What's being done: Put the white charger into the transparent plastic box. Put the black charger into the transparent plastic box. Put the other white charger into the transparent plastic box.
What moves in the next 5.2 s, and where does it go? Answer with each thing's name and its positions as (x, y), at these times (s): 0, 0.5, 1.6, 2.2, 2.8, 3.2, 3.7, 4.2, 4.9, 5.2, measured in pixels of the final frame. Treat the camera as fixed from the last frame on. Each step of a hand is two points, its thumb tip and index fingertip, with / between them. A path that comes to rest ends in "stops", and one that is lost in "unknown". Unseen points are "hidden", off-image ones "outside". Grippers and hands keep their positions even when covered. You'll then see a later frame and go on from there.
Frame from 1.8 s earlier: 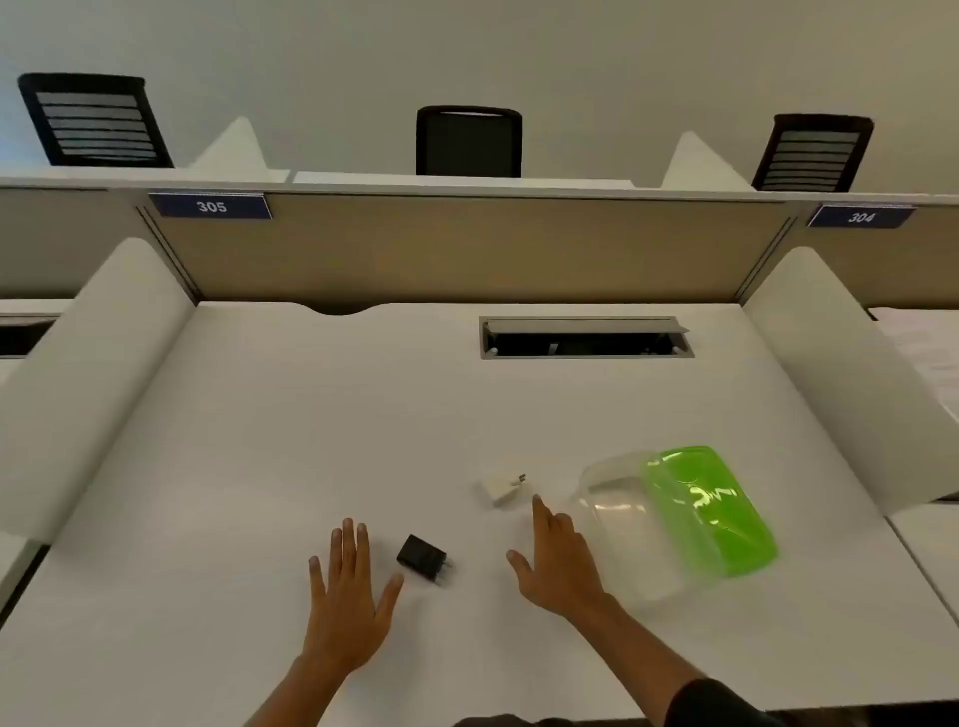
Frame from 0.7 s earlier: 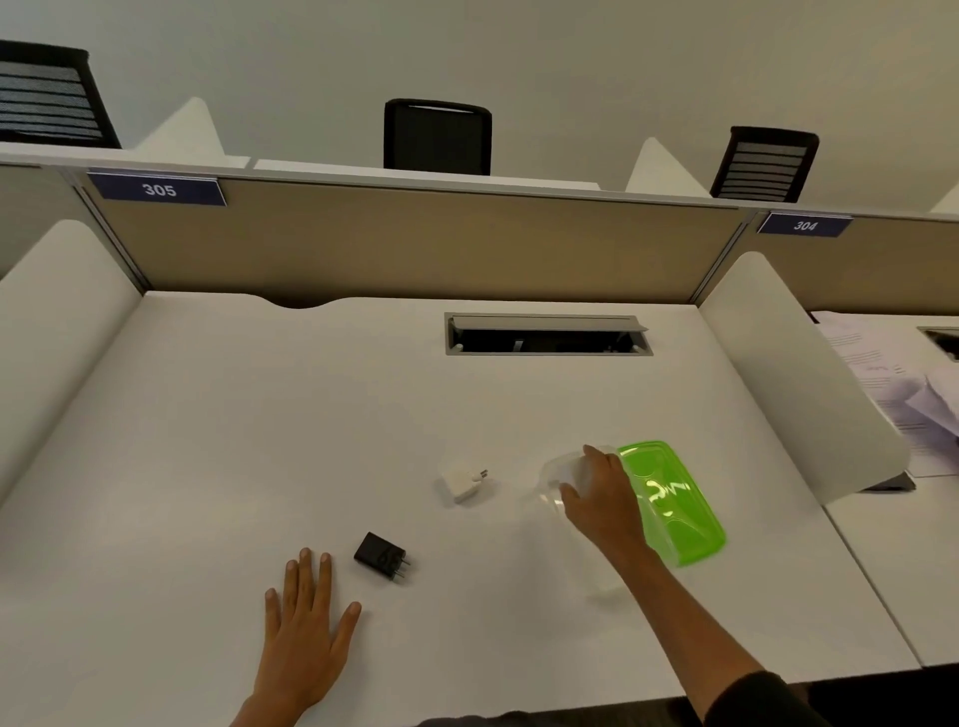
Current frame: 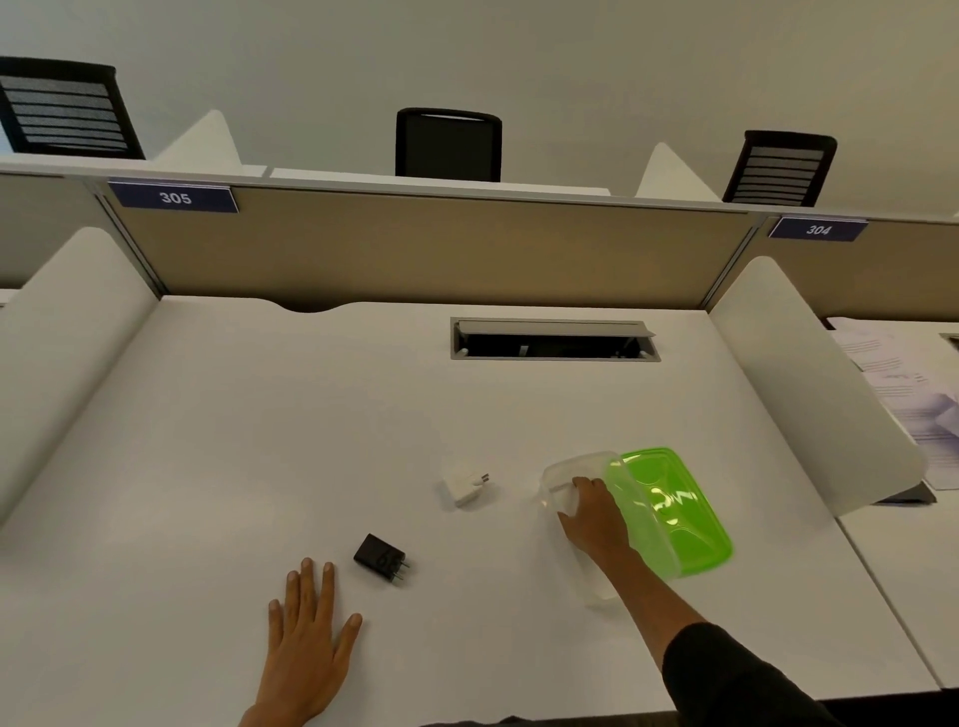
black charger: (381, 558) (381, 558) (447, 496) (605, 495) (597, 501) (599, 504) stops
white charger: (465, 487) (465, 487) (465, 487) (465, 487) (465, 487) (465, 487) (456, 489) (506, 466) (600, 561) (596, 570)
right hand: (560, 511)/(577, 484) (508, 482)/(521, 455) (438, 513)/(456, 504) (600, 510)/(616, 517) (597, 511)/(612, 518) (528, 470)/(532, 448) (461, 501)/(452, 469) (489, 485)/(510, 455) (577, 566)/(609, 547) (570, 568)/(607, 551)

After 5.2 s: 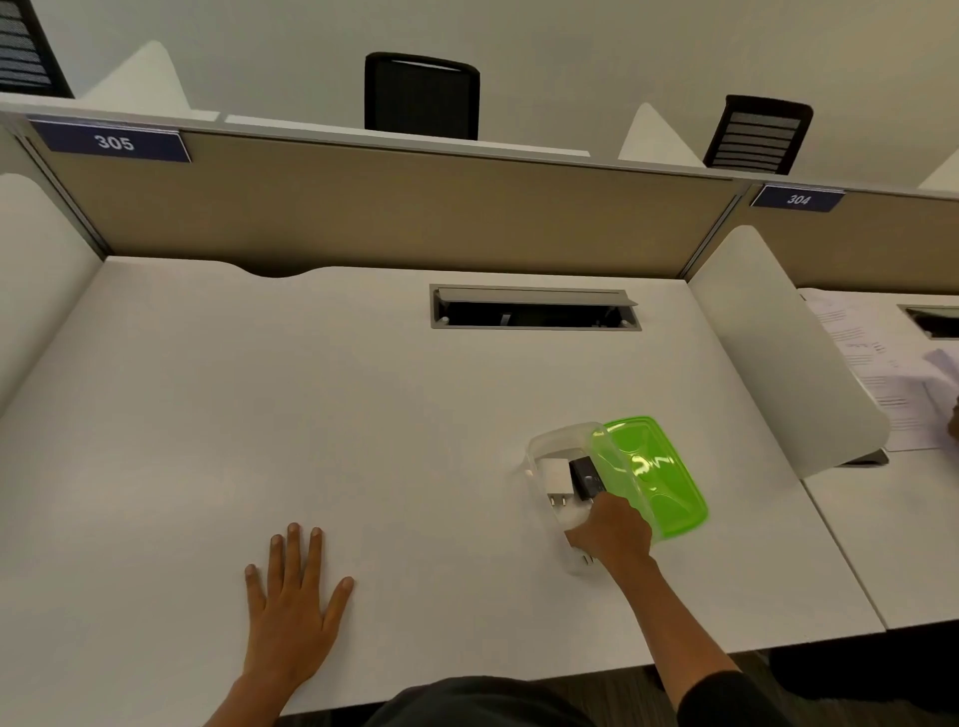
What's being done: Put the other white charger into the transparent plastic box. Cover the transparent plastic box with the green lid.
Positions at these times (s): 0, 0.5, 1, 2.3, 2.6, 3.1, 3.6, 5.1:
white charger: (556, 477) (556, 477) (556, 477) (433, 502) (431, 504) (430, 504) (430, 504) hidden
black charger: (586, 477) (586, 477) (586, 477) (443, 471) (440, 473) (440, 471) (440, 471) hidden
white charger: (581, 537) (581, 534) (581, 534) (489, 499) (487, 500) (488, 501) (488, 501) hidden
transparent plastic box: (587, 496) (587, 496) (587, 496) (461, 483) (458, 485) stops
green lid: (650, 478) (650, 478) (650, 478) (650, 478) (650, 478) (650, 478) (647, 474) (463, 475)
left hand: (343, 583)/(307, 536) (418, 527)/(383, 483) (540, 467)/(518, 433) (408, 517)/(393, 513) (400, 525)/(386, 518) (389, 515)/(375, 504) (394, 513)/(379, 501) (400, 510)/(387, 472)
right hand: (557, 536)/(592, 518) (582, 511)/(614, 499) (644, 536)/(666, 525) (528, 446)/(521, 435) (518, 443)/(515, 433) (604, 513)/(611, 489) (640, 533)/(644, 532) (510, 437)/(519, 429)

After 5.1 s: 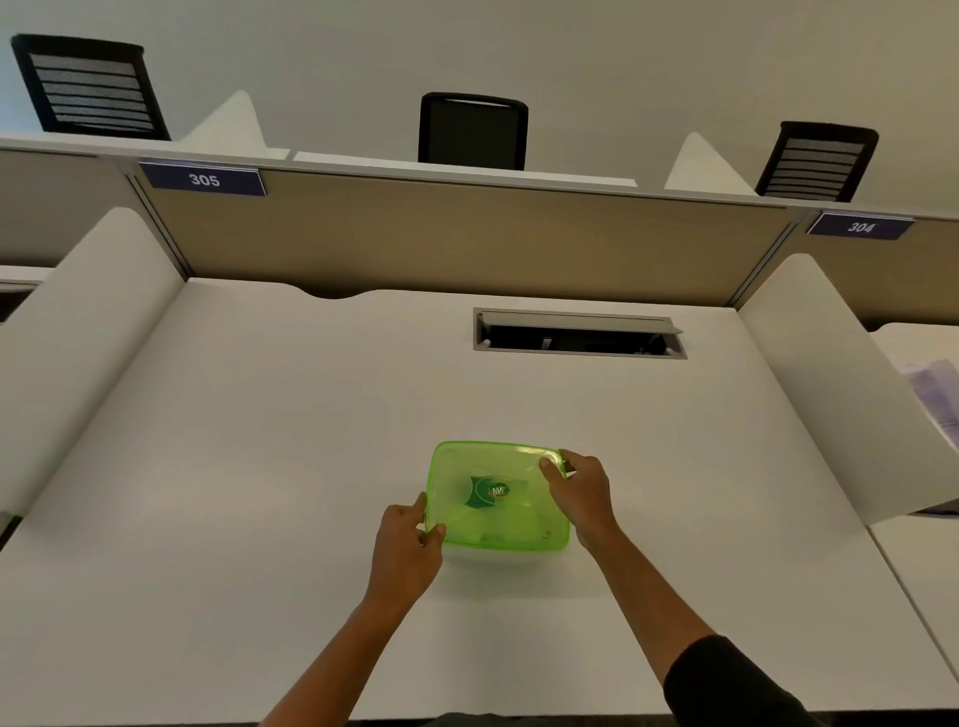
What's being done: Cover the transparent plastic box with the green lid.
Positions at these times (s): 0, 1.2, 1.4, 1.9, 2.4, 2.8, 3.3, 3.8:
transparent plastic box: (499, 511) (499, 511) (499, 511) (499, 511) (499, 511) (499, 511) (488, 495) (489, 398)
green lid: (499, 496) (490, 498) (489, 498) (490, 496) (490, 498) (489, 498) (488, 481) (490, 379)
left hand: (437, 526)/(426, 488) (434, 456)/(432, 458) (434, 454)/(433, 459) (433, 509)/(422, 506) (433, 524)/(421, 517) (433, 524)/(422, 518) (432, 508)/(422, 502) (446, 416)/(435, 401)
right hand: (547, 460)/(557, 453) (549, 472)/(565, 461) (549, 472)/(565, 461) (548, 514)/(557, 517) (547, 533)/(550, 541) (546, 533)/(551, 538) (546, 521)/(553, 518) (539, 419)/(545, 415)

